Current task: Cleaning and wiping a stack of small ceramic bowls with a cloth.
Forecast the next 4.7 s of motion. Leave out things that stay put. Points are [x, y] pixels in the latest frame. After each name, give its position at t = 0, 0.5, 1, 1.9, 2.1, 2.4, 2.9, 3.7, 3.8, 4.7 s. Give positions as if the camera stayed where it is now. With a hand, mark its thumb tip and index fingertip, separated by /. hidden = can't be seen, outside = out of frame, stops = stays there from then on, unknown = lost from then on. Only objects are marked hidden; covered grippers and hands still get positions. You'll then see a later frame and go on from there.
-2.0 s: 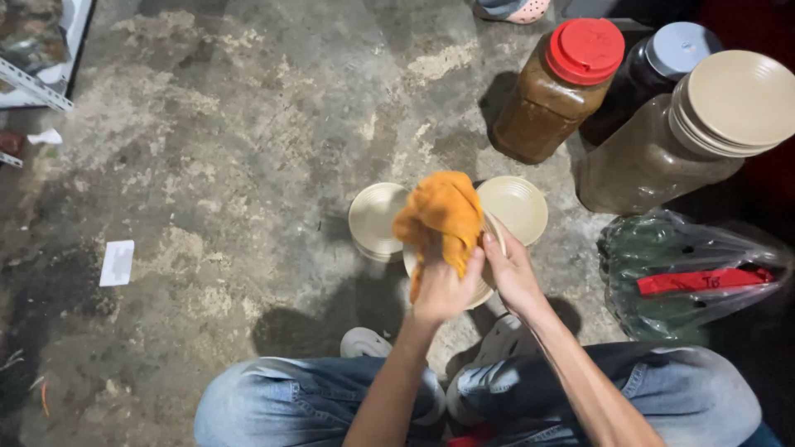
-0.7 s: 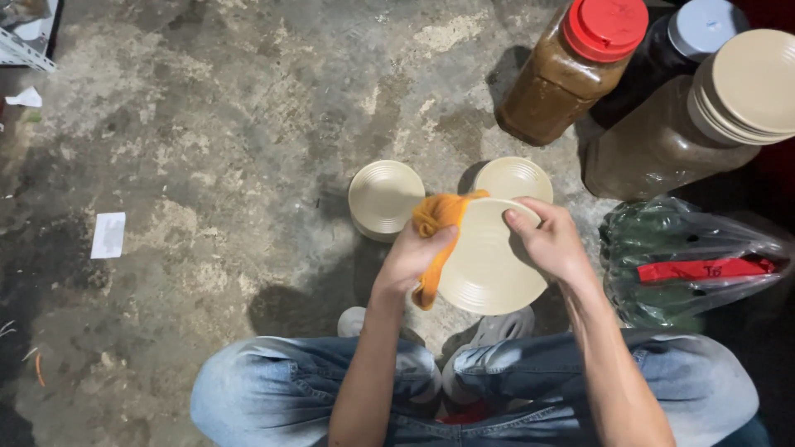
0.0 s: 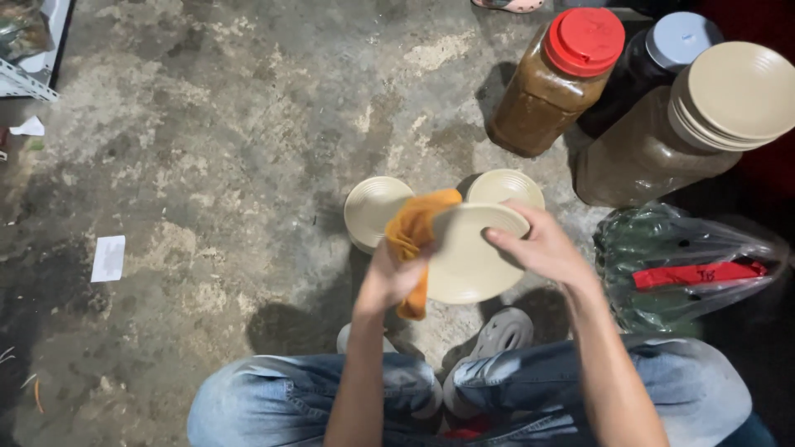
orange cloth: [415, 233] [446, 254] [422, 229] [414, 238] [439, 257] [411, 248] [413, 230] [432, 258] [451, 268] [468, 234]
shallow beige bowl: [475, 253] [484, 212] [479, 252] [471, 212] [472, 208] [441, 197] [481, 242] [483, 213] [486, 214] [522, 243]
left hand: [439, 244]/[440, 213] [442, 232]/[434, 214] [442, 236]/[442, 210] [425, 237]/[415, 216] [437, 231]/[418, 212] [412, 229]/[391, 209] [436, 239]/[426, 213] [437, 273]/[439, 248] [449, 243]/[437, 222] [497, 269]/[491, 240]
right hand: [487, 234]/[484, 222] [522, 206]/[511, 197] [497, 215]/[490, 216] [505, 201]/[494, 190] [499, 213]/[487, 204] [444, 233]/[446, 217] [513, 215]/[508, 220] [529, 200]/[518, 189] [533, 210]/[520, 199] [508, 242]/[496, 215]

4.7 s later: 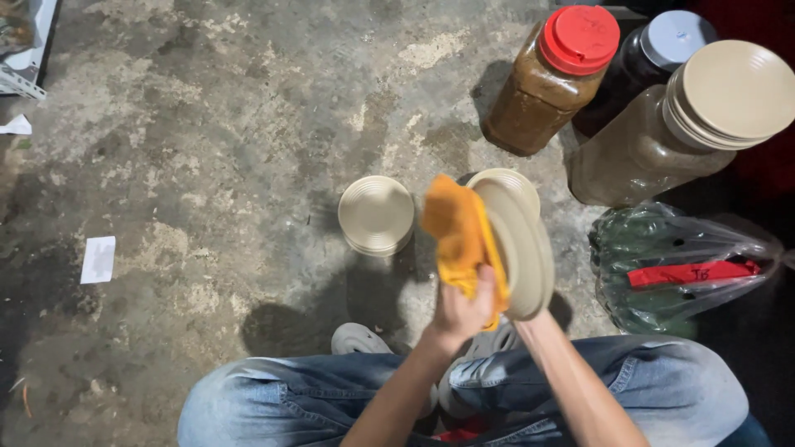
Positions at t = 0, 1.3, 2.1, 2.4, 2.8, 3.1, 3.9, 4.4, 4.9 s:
orange cloth: [462, 238] [268, 219] [361, 235] [365, 240] [382, 237] [365, 205] [452, 246] [444, 234] [454, 238]
shallow beige bowl: [517, 248] [399, 210] [365, 213] stops
shallow beige bowl: [507, 192] [507, 192] [507, 192] [491, 203] [483, 209] [446, 245] [470, 219] [484, 217] [484, 227]
left hand: [492, 274]/[485, 244] [228, 229]/[239, 197] [373, 217]/[360, 225] [375, 222]/[368, 221] [381, 226]/[375, 210] [375, 225]/[371, 212] [494, 283]/[497, 259] [453, 264]/[443, 244] [450, 266]/[454, 246]
right hand: [502, 245]/[490, 217] [434, 215]/[437, 213] [510, 223]/[517, 238] [505, 238]/[506, 240] [523, 205]/[535, 195] [494, 211]/[486, 210] [505, 208]/[494, 214] [520, 200]/[511, 197] [528, 192]/[514, 195]

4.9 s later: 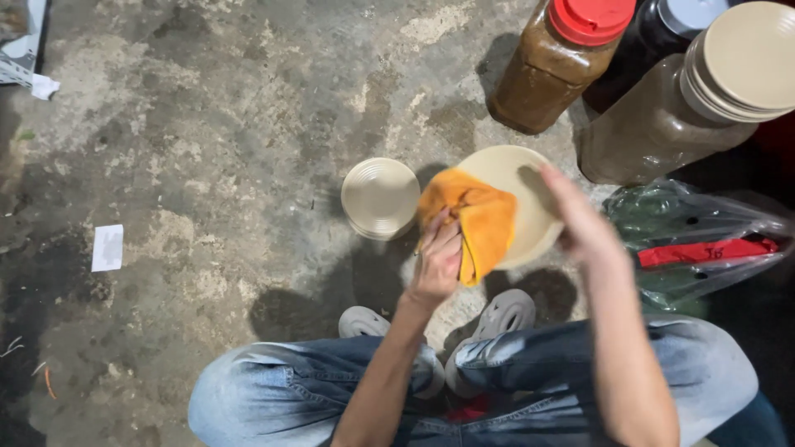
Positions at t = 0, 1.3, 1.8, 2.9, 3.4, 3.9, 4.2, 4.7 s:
orange cloth: [471, 217] [469, 211] [459, 205] [463, 207] [436, 220] [444, 243] [425, 214] [415, 225]
shallow beige bowl: [507, 206] [494, 205] [475, 190] [478, 222] [483, 242] [478, 191] [486, 224] [477, 188]
left hand: [466, 245]/[471, 225] [478, 262]/[485, 238] [480, 240]/[477, 221] [509, 259]/[505, 221] [461, 238]/[454, 212] [435, 215]/[417, 197] [445, 218]/[450, 185] [426, 212]/[420, 197]
right hand: [548, 169]/[533, 172] [540, 171]/[517, 173] [526, 186]/[505, 182] [516, 183]/[488, 197] [492, 217]/[485, 212] [519, 183]/[515, 171] [501, 202]/[497, 193] [511, 181]/[521, 169]

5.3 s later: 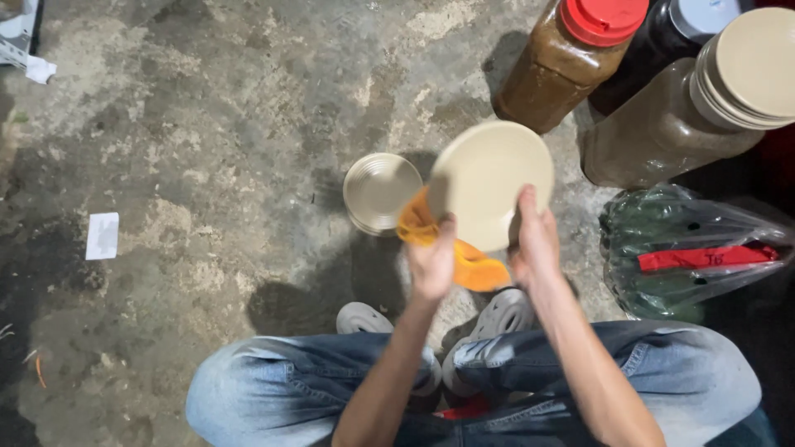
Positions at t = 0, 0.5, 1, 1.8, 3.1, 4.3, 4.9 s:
orange cloth: [447, 248] [440, 235] [456, 224] [515, 241] [296, 212] [362, 210] [438, 199]
shallow beige bowl: [491, 186] [503, 188] [520, 210] [562, 221] [375, 191] stops
shallow beige bowl: [509, 176] [509, 176] [509, 176] [509, 176] [509, 176] [466, 222] [474, 232]
left hand: [450, 218]/[437, 193] [459, 218]/[450, 189] [480, 244]/[473, 229] [549, 280]/[546, 256] [245, 209]/[271, 181] [344, 189]/[354, 172] [443, 228]/[443, 205]
right hand: [529, 189]/[520, 181] [557, 176]/[547, 165] [545, 174]/[560, 162] [493, 217]/[480, 205] [429, 216]/[441, 206] [496, 207]/[487, 199] [491, 200]/[486, 179]

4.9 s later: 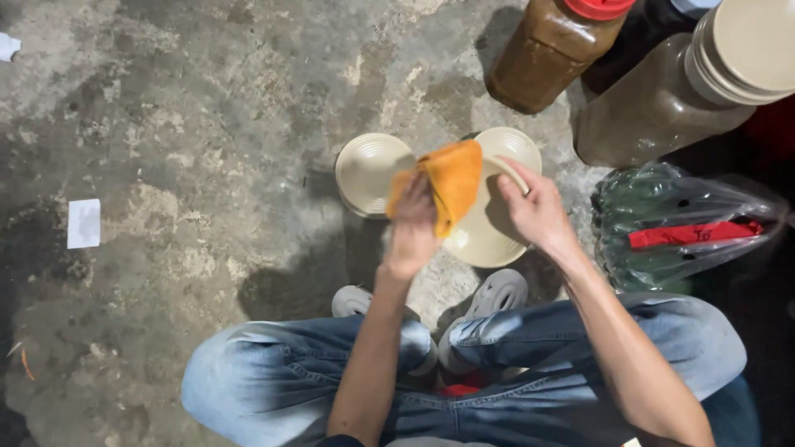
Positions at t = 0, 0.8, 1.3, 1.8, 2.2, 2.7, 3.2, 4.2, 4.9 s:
orange cloth: [442, 184] [456, 197] [464, 206] [480, 216] [447, 219] [468, 203] [474, 201] [448, 198] [429, 182]
shallow beige bowl: [486, 214] [487, 210] [494, 194] [529, 214] [477, 193] [499, 199] [507, 200] [477, 185] [470, 214]
left hand: [448, 213]/[448, 189] [477, 238]/[476, 209] [484, 243]/[479, 205] [483, 256]/[490, 238] [494, 243]/[492, 221] [487, 243]/[490, 221] [478, 251]/[484, 232] [486, 238]/[484, 215] [479, 211]/[471, 191]
right hand: [497, 184]/[490, 162] [501, 175]/[490, 171] [524, 166]/[518, 158] [538, 163]/[527, 162] [523, 179]/[505, 187] [539, 161]/[525, 180] [536, 145]/[513, 157] [515, 182]/[500, 166] [505, 183]/[484, 175]

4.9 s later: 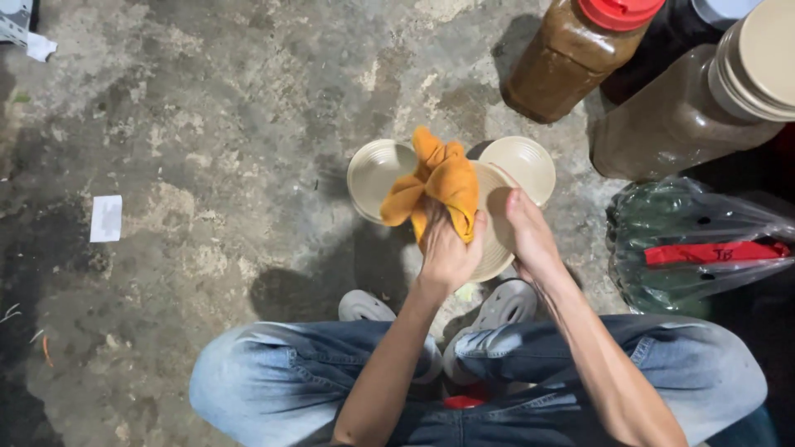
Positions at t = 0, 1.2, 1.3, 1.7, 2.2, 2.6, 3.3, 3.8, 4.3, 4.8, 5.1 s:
orange cloth: [436, 186] [432, 213] [450, 230] [423, 204] [433, 224] [424, 204] [517, 212] [516, 226] [345, 180] [300, 193] [290, 190]
shallow beige bowl: [476, 221] [489, 215] [501, 181] [508, 209] [498, 168] [488, 183] [526, 203] hidden [417, 197] [380, 174] [378, 173]
left hand: [485, 217]/[478, 196] [458, 201]/[462, 181] [470, 207]/[468, 188] [448, 214]/[446, 183] [449, 200]/[441, 173] [458, 195]/[445, 162] [558, 268]/[540, 216] [540, 262]/[539, 230] [310, 211]/[317, 184] [240, 209]/[263, 170] [236, 210]/[259, 165]
right hand: [513, 191]/[493, 180] [537, 183]/[527, 177] [553, 171]/[544, 160] [526, 187]/[525, 171] [537, 171]/[537, 158] [541, 167]/[536, 155] [514, 199]/[522, 169] [518, 216]/[529, 169] [477, 194]/[473, 195] [437, 196]/[443, 190] [502, 206]/[507, 218]

